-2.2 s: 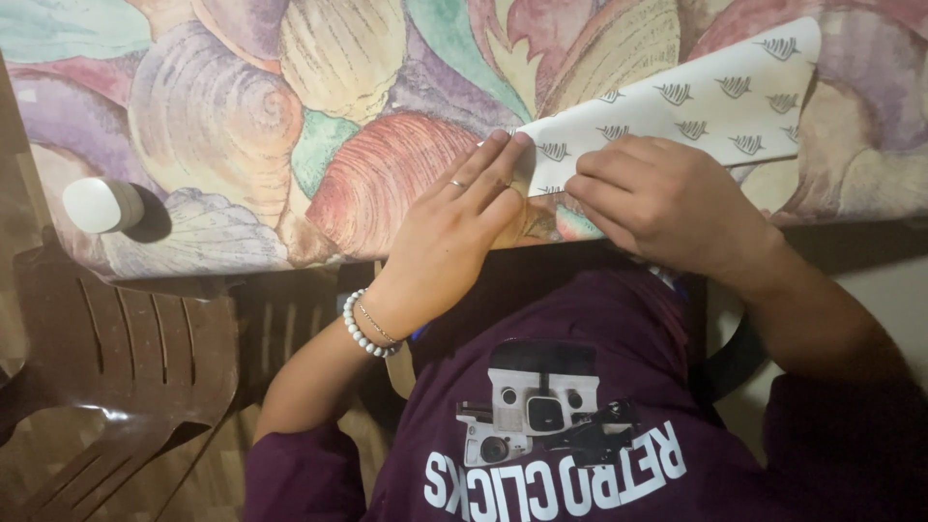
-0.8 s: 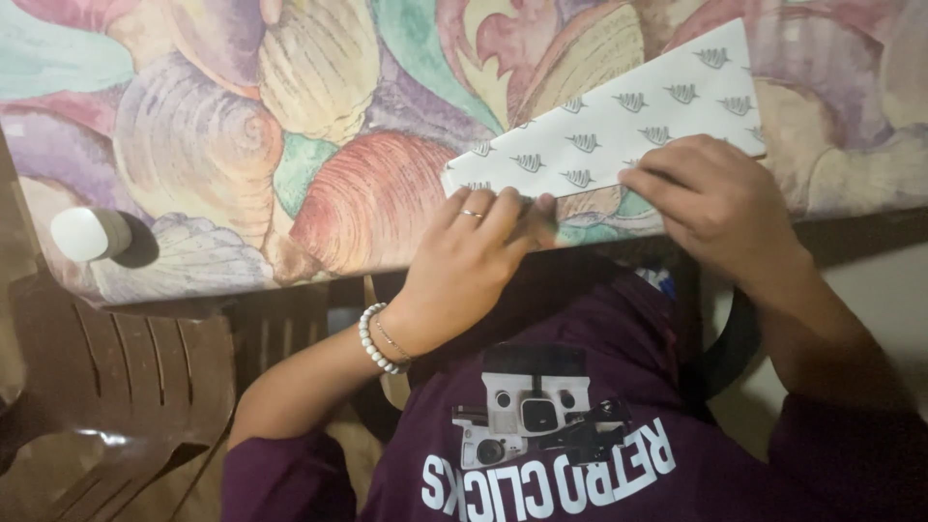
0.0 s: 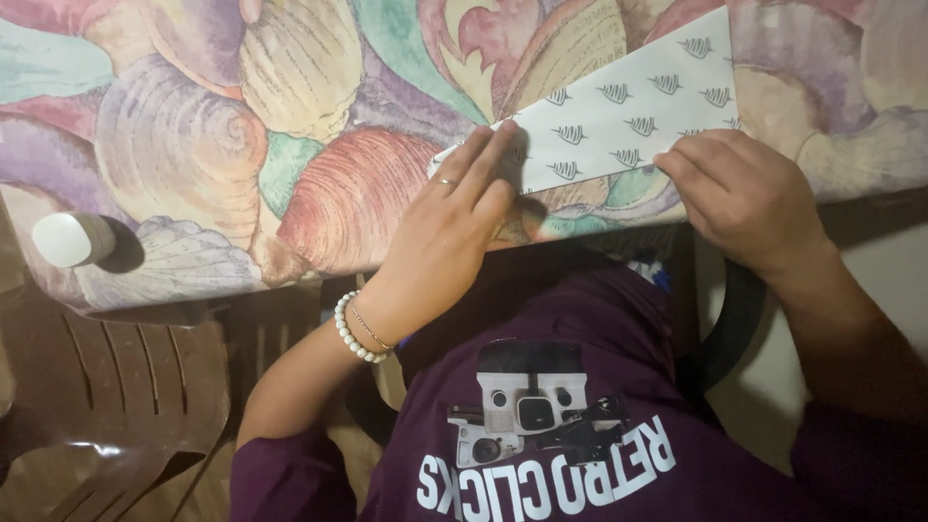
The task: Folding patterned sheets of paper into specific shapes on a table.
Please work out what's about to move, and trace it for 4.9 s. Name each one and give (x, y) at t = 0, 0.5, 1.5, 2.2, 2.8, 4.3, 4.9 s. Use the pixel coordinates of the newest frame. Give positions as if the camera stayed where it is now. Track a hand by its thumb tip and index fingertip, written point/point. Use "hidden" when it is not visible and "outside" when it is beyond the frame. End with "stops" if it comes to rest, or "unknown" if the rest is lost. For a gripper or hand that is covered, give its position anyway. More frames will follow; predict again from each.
folded white paper with black leaf print: (615, 119) (610, 93) (605, 124) (607, 119) (605, 122) (614, 102) (603, 104)
left hand: (477, 204)/(497, 209) (495, 205)/(504, 197) (507, 228)/(549, 184) (572, 254)/(554, 186) (551, 249)/(534, 193) (481, 168)/(509, 148) (453, 183)/(469, 191)
right hand: (673, 158)/(663, 159) (546, 173)/(535, 115) (680, 160)/(650, 159) (678, 190)/(615, 171) (719, 183)/(679, 162) (619, 156)/(614, 144) (610, 158)/(613, 150)

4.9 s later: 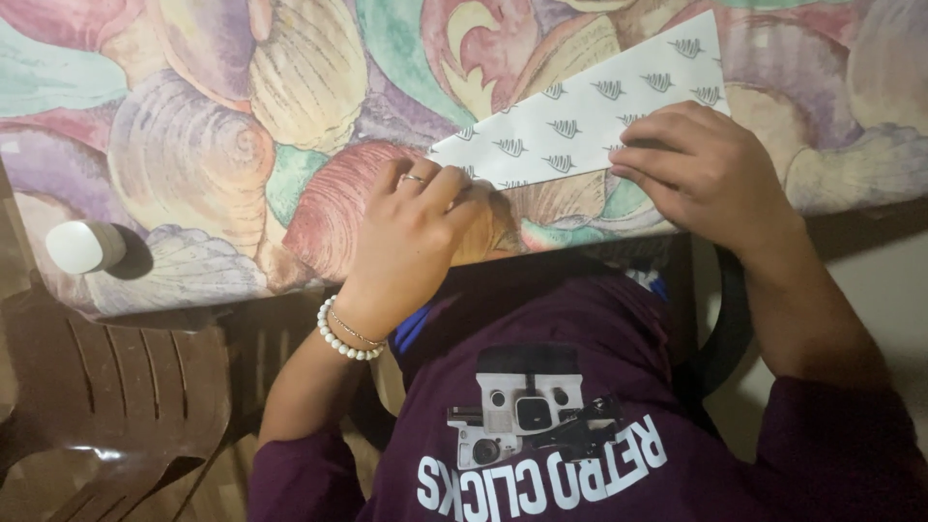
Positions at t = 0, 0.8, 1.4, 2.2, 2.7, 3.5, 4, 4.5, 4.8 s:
folded white paper with black leaf print: (603, 116) (606, 113) (603, 113) (613, 113) (610, 110) (607, 116) (603, 120) (617, 120) (623, 138)
left hand: (457, 192)/(472, 199) (470, 206)/(488, 205) (511, 236)/(471, 229) (507, 197)/(517, 156) (494, 190)/(539, 143) (492, 195)/(494, 128) (475, 217)/(457, 150) (455, 217)/(440, 124) (466, 222)/(451, 134)
right hand: (610, 167)/(613, 160) (673, 149)/(679, 147) (634, 170)/(665, 137) (705, 67)/(744, 39) (655, 152)/(640, 156) (692, 51)/(678, 50) (687, 44)/(696, 6) (697, 49)/(687, 43) (717, 56)/(716, 45)

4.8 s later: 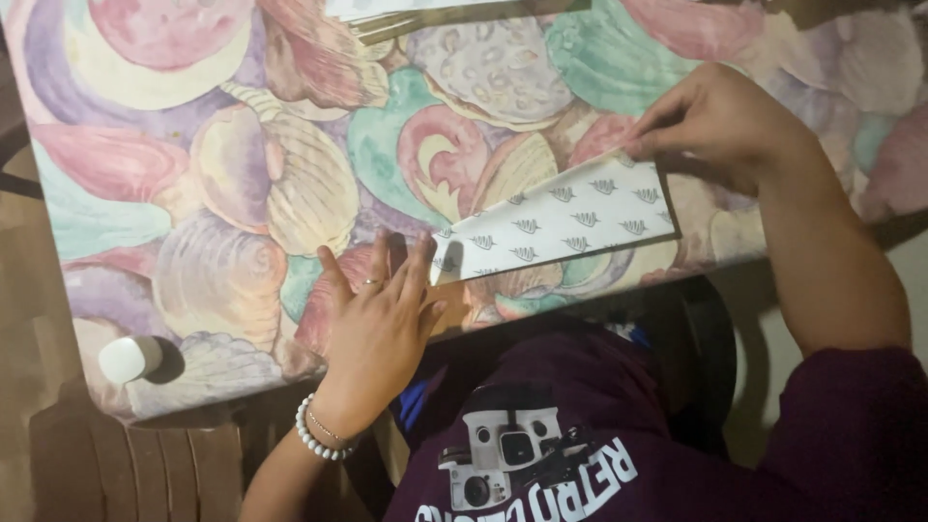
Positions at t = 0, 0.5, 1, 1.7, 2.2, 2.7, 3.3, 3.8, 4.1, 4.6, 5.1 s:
white patterned sheet with printed checkboxes: (392, 4) (392, 4) (392, 4) outside outside outside outside outside (399, 35) (490, 185) (486, 237)
left hand: (446, 301)/(427, 235) (449, 325)/(389, 240) (449, 300)/(383, 198) outside (411, 37)/outside (374, 0)/(370, 20) (387, 29)/(389, 45) outside (252, 13)/(325, 54) (423, 196)/(420, 181) (360, 238)/(378, 218)

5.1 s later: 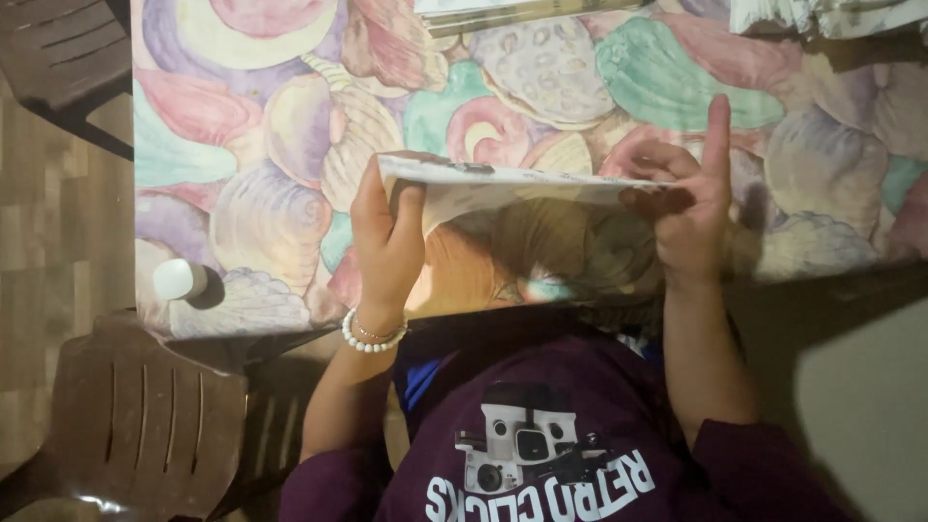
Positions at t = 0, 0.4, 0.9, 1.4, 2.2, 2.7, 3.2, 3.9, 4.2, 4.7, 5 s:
white patterned sheet with printed checkboxes: (529, 177) (519, 156) (534, 160) (537, 175) (539, 181) (537, 187) (544, 182) (541, 174) (534, 173) (514, 178) (519, 207)
left hand: (411, 179)/(430, 162) (405, 188)/(403, 164) (415, 182)/(409, 147) (425, 184)/(421, 125) (422, 190)/(426, 188) (429, 196)/(446, 181) (421, 191)/(428, 194) (419, 187)/(432, 197) (422, 193)/(427, 177) (424, 194)/(432, 183) (432, 210)/(446, 217)
right hand: (625, 188)/(723, 104) (617, 182)/(712, 111) (643, 175)/(736, 110) (668, 154)/(725, 100) (632, 186)/(720, 134) (634, 191)/(710, 134) (642, 196)/(722, 135) (628, 185)/(738, 132) (574, 151)/(590, 124) (563, 135)/(565, 136) (553, 129)/(571, 134)

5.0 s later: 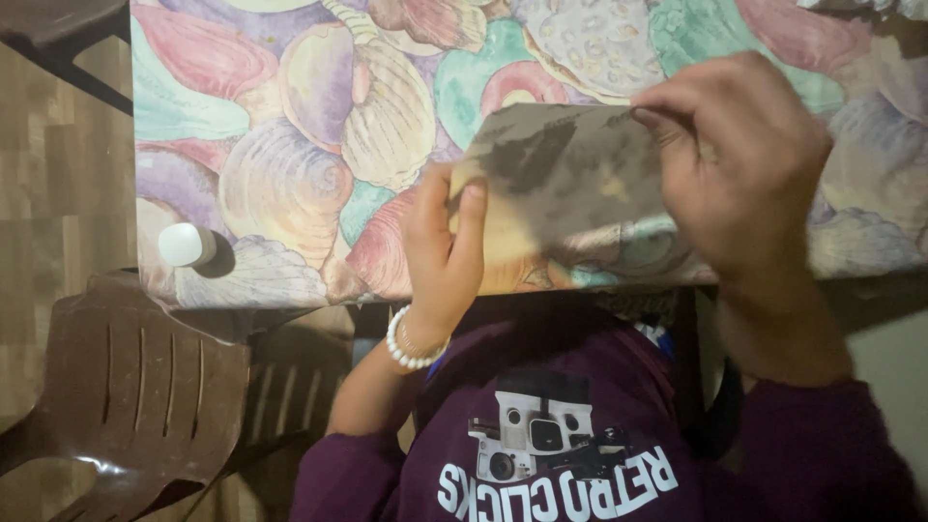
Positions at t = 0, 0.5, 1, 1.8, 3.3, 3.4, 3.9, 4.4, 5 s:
white patterned sheet with printed checkboxes: (573, 186) (553, 185) (559, 180) (556, 186) (566, 180) stops
left hand: (473, 183)/(486, 192) (478, 83)/(485, 52) (466, 80)/(480, 82) (467, 102)/(454, 119) (492, 144)/(508, 107) (489, 149)/(495, 135) (481, 144)/(517, 99) (478, 138)/(517, 100) (484, 133)/(534, 96)
right hand: (624, 98)/(642, 105) (547, 93)/(548, 96) (547, 93)/(545, 101) (585, 104)/(527, 91) (640, 118)/(606, 111) (650, 118)/(619, 111) (675, 129)/(614, 97) (675, 118)/(587, 98) (668, 117)/(555, 97)

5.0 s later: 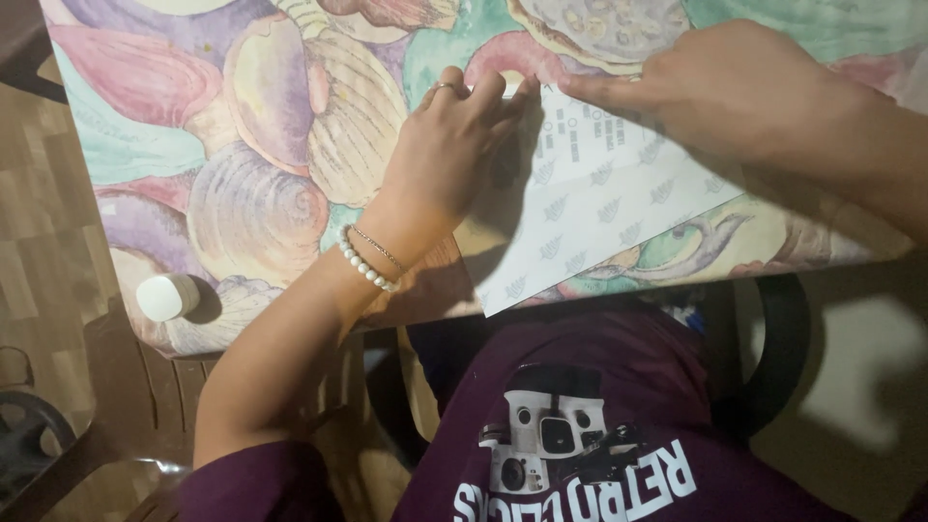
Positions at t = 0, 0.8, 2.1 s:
left hand: (472, 130)/(527, 80) (567, 135)/(568, 116) (582, 146)/(622, 77)
right hand: (700, 92)/(554, 78) (706, 108)/(616, 88) (743, 112)/(696, 83)

